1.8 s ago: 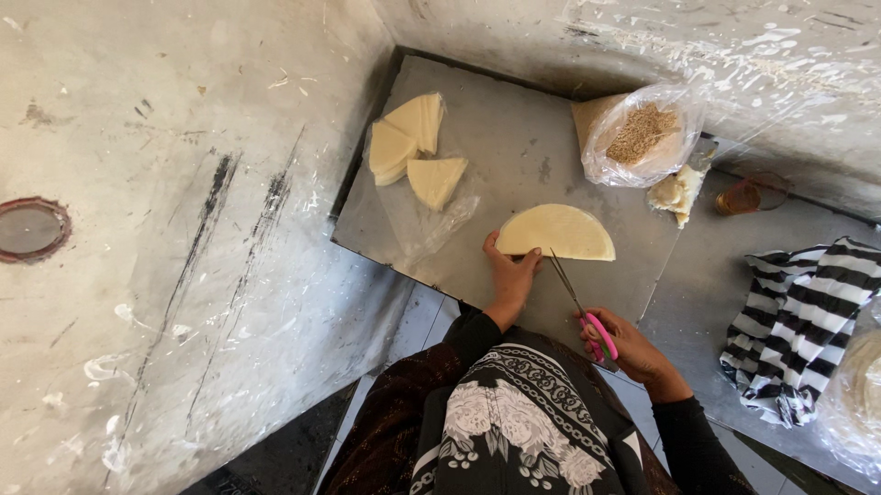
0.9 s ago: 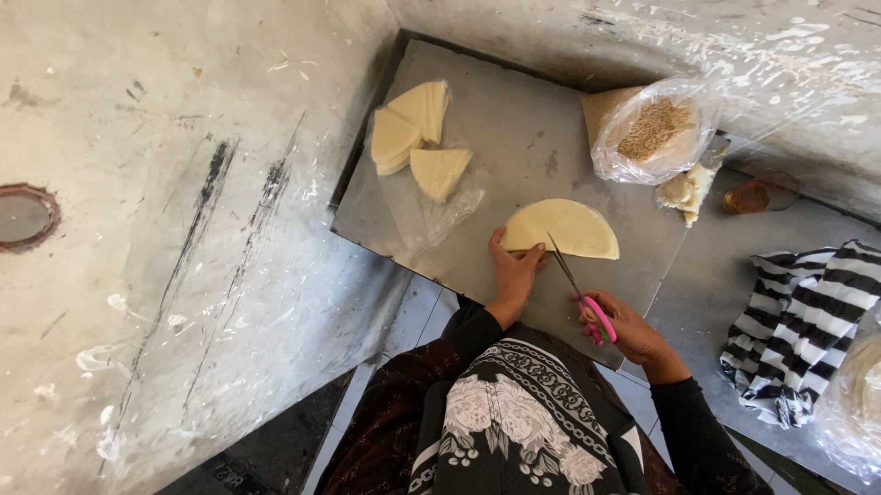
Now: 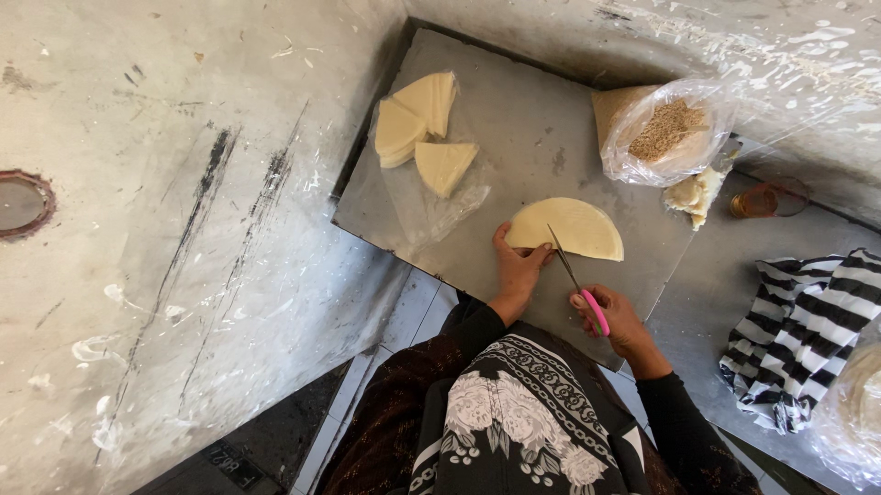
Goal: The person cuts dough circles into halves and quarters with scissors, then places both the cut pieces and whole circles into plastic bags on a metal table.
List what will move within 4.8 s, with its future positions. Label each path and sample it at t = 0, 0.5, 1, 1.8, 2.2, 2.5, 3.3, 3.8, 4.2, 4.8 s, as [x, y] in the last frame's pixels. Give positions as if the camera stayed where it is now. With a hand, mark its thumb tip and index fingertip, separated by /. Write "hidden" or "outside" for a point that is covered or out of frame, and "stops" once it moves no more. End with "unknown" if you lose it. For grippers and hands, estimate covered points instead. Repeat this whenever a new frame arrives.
pink-handled scissors: [578, 290] [578, 289] [574, 277] [570, 271] [569, 270] [564, 261] [558, 254] [556, 253] [555, 247] [593, 275]
left hand: [545, 245]/[512, 224] [538, 237]/[505, 224] [538, 237]/[507, 221] [536, 237]/[507, 220] [536, 235]/[506, 219] [535, 237]/[506, 220] [535, 237]/[509, 218] [533, 237]/[508, 219] [534, 237]/[508, 219] [495, 266]/[483, 235]
right hand: [573, 297]/[572, 300] [573, 296]/[573, 301] [567, 283]/[567, 289] [560, 275]/[560, 281] [558, 277]/[560, 281] [555, 266]/[558, 276] [548, 258]/[554, 269] [543, 259]/[552, 270] [539, 254]/[551, 263] [577, 285]/[583, 288]

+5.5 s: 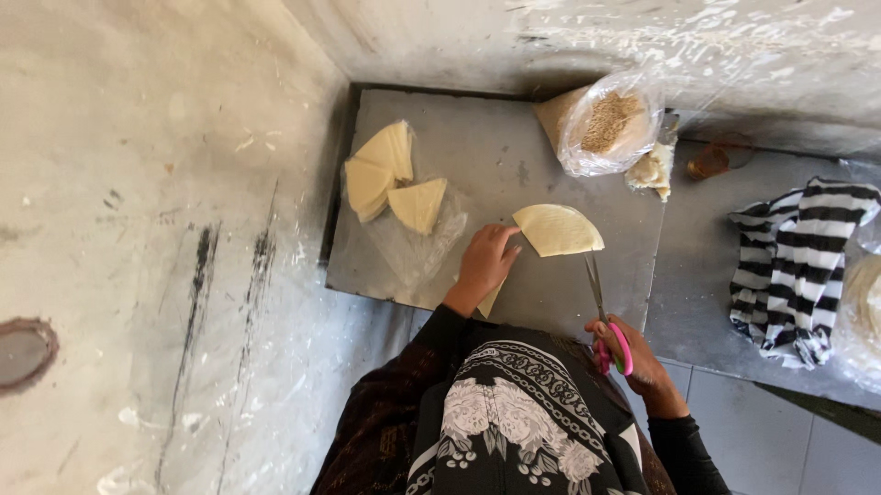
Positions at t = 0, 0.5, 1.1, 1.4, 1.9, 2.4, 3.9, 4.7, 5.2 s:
pink-handled scissors: [604, 319] [585, 327] [563, 318] [557, 316] [545, 301] [544, 293] [549, 284] [548, 273] [548, 268]
left hand: [517, 248]/[513, 228] [546, 227]/[526, 207] [544, 222]/[529, 204] [546, 239]/[520, 195] [541, 243]/[518, 209] [542, 247]/[520, 214] [542, 240]/[515, 212] stops
right hand: [597, 325]/[586, 332] [577, 330]/[573, 342] [555, 320]/[549, 330] [548, 319]/[545, 330] [534, 303]/[531, 313] [532, 292]/[529, 305] [539, 282]/[539, 301] [538, 272]/[538, 291] [533, 269]/[538, 284]

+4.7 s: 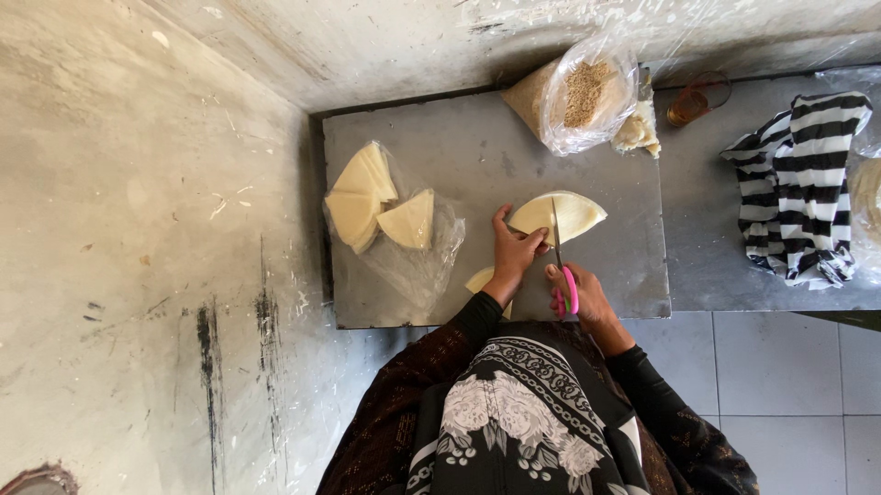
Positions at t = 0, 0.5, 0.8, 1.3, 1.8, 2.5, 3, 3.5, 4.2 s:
pink-handled scissors: [560, 267] [560, 261] [562, 262] [561, 249] [600, 262] [628, 233] stops
wedge of dough sheets: hidden hidden hidden hidden [521, 223] [537, 240] [568, 247] [562, 220] hidden
left hand: [541, 229]/[509, 207] [541, 231]/[510, 208] [541, 231]/[510, 208] [539, 231]/[508, 208] [528, 232]/[494, 203] [529, 242]/[515, 208] [563, 244]/[551, 208] [560, 227]/[537, 196] [476, 245]/[475, 235]
right hand: [549, 267]/[552, 285] [543, 264]/[550, 277] [546, 265]/[551, 276] [543, 254]/[549, 264] [578, 259]/[595, 244] [616, 255]/[639, 240] [578, 236]/[583, 220] [572, 207]/[577, 196] [566, 209]/[575, 193]

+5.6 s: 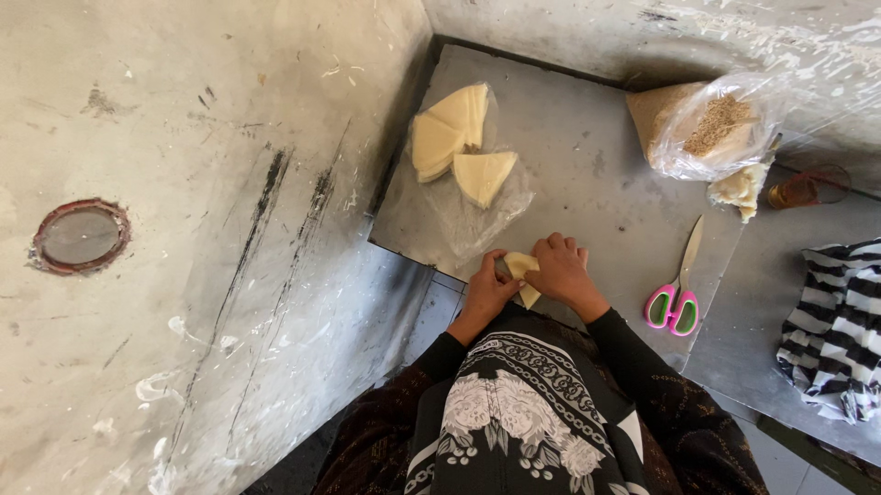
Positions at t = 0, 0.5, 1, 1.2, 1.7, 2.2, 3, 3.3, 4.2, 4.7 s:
half-circle stack of dough sheets: [522, 268] [523, 271] [519, 262] [501, 244] [527, 224] [518, 253] [500, 250] [475, 219] [475, 173] [472, 172]
clear plastic bag of dough wedges: [467, 165] [467, 165] [467, 165] [464, 163] [465, 158] [465, 158] [459, 160] [456, 158] [447, 153] [447, 150]
left hand: [523, 283]/[504, 253] [522, 287]/[506, 255] [491, 269]/[482, 255] [473, 256]/[462, 241] [508, 261]/[516, 257] [507, 248]/[510, 232] [468, 250]/[458, 228] [461, 243]/[459, 234] [467, 241]/[467, 234] [471, 242]/[468, 237]
right hand: [530, 277]/[536, 254] [530, 280]/[534, 261] [517, 262]/[515, 252] [502, 240]/[499, 234] [528, 234]/[533, 218] [540, 257]/[548, 234] [508, 237]/[502, 234] [486, 204]/[482, 198] [479, 163]/[494, 157] [488, 164]/[506, 143]

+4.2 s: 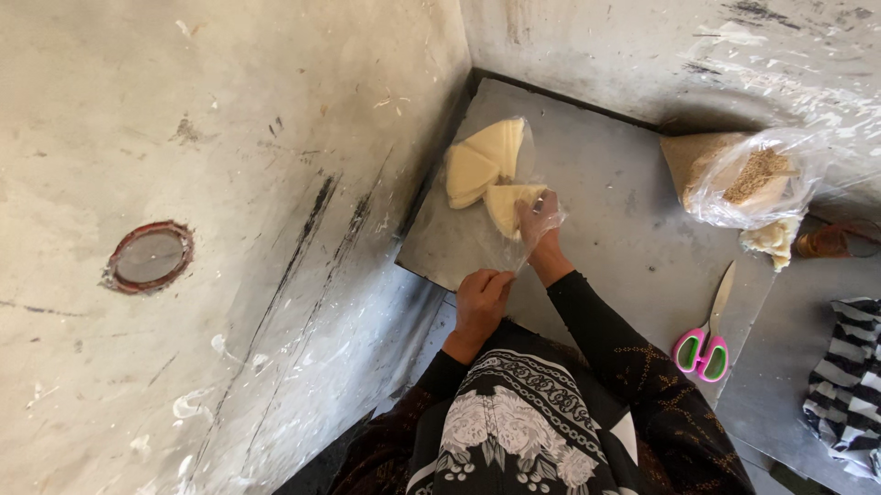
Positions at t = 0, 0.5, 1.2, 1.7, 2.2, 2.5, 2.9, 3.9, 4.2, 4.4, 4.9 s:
clear plastic bag of dough wedges: [497, 193] [497, 190] [504, 191] [514, 188] stops
glass of amber liquid: [830, 242] [830, 242] [830, 242] [830, 242] [830, 242] [830, 242] [830, 242] [830, 242] [830, 242] [830, 242] [868, 260]
left hand: [509, 281]/[510, 274] [513, 282]/[511, 276] [532, 286]/[527, 278] [550, 266]/[542, 233] [554, 277]/[546, 238] [555, 276]/[548, 239] [545, 272]/[539, 249] [555, 268]/[547, 246] [554, 267]/[546, 244] [553, 265]/[543, 243] [553, 259]/[542, 239]
right hand: [518, 200]/[532, 195] [528, 202]/[548, 184] [578, 250]/[585, 240] [555, 254]/[561, 226] [776, 365]/[775, 360] outside outside unknown

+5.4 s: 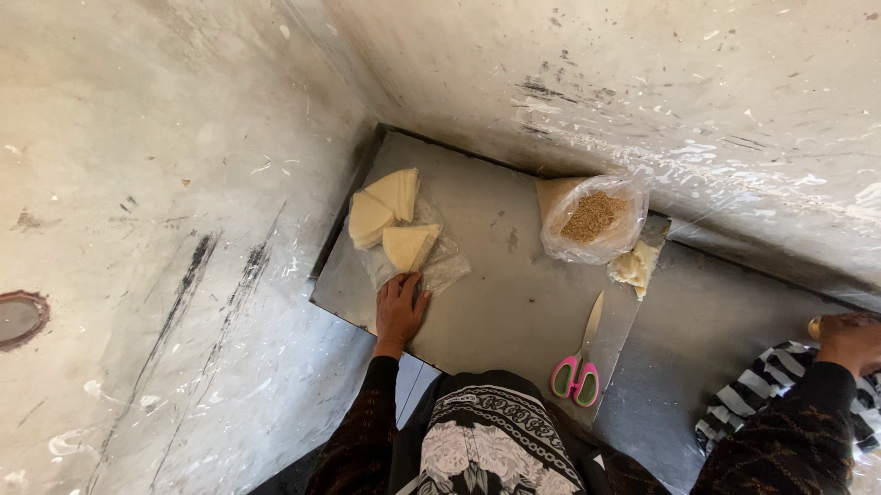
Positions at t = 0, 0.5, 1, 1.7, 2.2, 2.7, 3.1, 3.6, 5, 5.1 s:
glass of amber liquid: [823, 327] [848, 318] stops
stack of round dough sheets in plastic: [850, 454] [850, 454] [850, 454] [850, 454] [855, 449] [856, 445] [865, 441] [823, 452] [500, 323] [500, 323]
left hand: [427, 292]/[417, 273] [427, 293]/[417, 274] [426, 294]/[417, 275] [425, 298]/[416, 278] [424, 298]/[415, 280] [422, 298]/[414, 279] [423, 297]/[414, 278] [424, 302]/[420, 288] [352, 237]/[362, 236] [353, 233]/[360, 235]
right hand: [837, 310]/[846, 317] [853, 354]/[862, 365] [866, 430]/[870, 441] [875, 482]/outside [869, 464]/[874, 480] [873, 456]/[876, 471] [870, 475]/[869, 490] outside [436, 261]/[455, 231] [434, 255]/[448, 230]

